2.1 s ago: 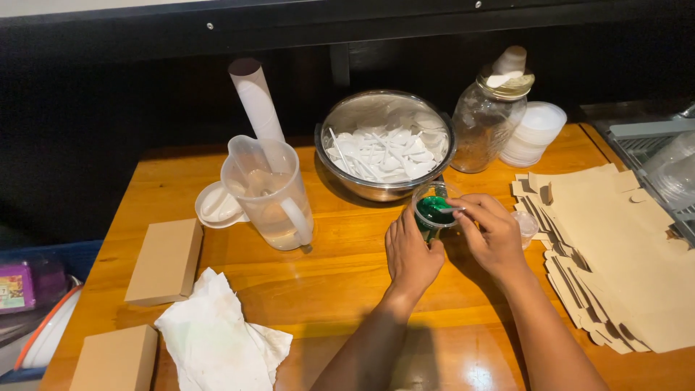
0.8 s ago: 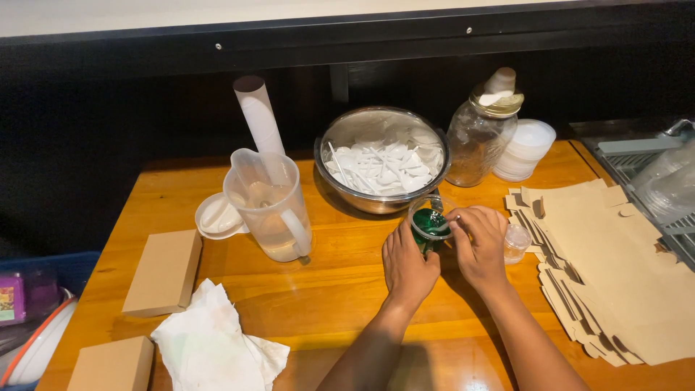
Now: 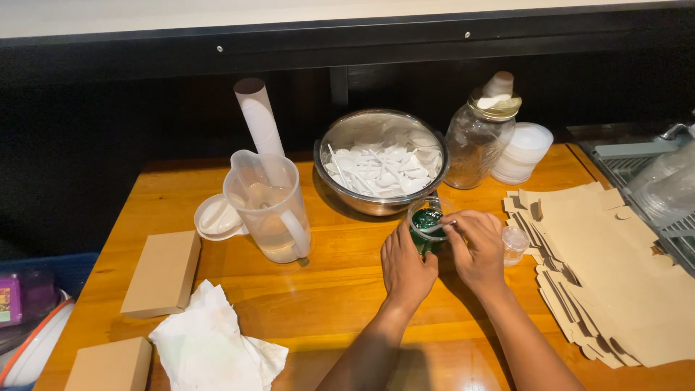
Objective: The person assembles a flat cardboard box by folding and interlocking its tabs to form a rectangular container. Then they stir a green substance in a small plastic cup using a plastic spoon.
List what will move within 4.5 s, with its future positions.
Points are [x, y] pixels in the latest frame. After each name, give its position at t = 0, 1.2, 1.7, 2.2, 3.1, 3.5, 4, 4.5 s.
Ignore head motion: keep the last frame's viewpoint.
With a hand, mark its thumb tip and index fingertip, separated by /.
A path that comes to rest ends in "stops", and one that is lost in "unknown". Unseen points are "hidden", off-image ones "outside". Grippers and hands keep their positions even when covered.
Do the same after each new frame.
white plastic spoon: [437, 227] [455, 216] stops
left hand: [428, 256]/[410, 218] [406, 253]/[405, 214] [402, 246]/[411, 223] [404, 244]/[410, 223] [428, 259]/[411, 220] [438, 251]/[411, 217] stops
right hand: [448, 224]/[444, 221] [471, 215]/[469, 210] [477, 217]/[476, 207] [496, 213]/[494, 203] [481, 211]/[479, 207] [478, 212]/[475, 207] [488, 210]/[483, 207] [499, 210]/[494, 205]

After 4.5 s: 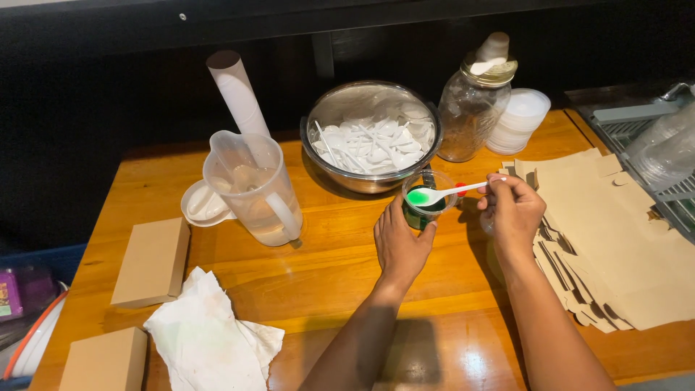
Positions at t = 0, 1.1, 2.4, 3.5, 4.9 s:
white plastic spoon: [452, 191] [453, 183] [442, 203] [442, 198] [437, 201]
right hand: [494, 182]/[488, 177] [480, 181]/[479, 168] [449, 198]/[443, 190] stops

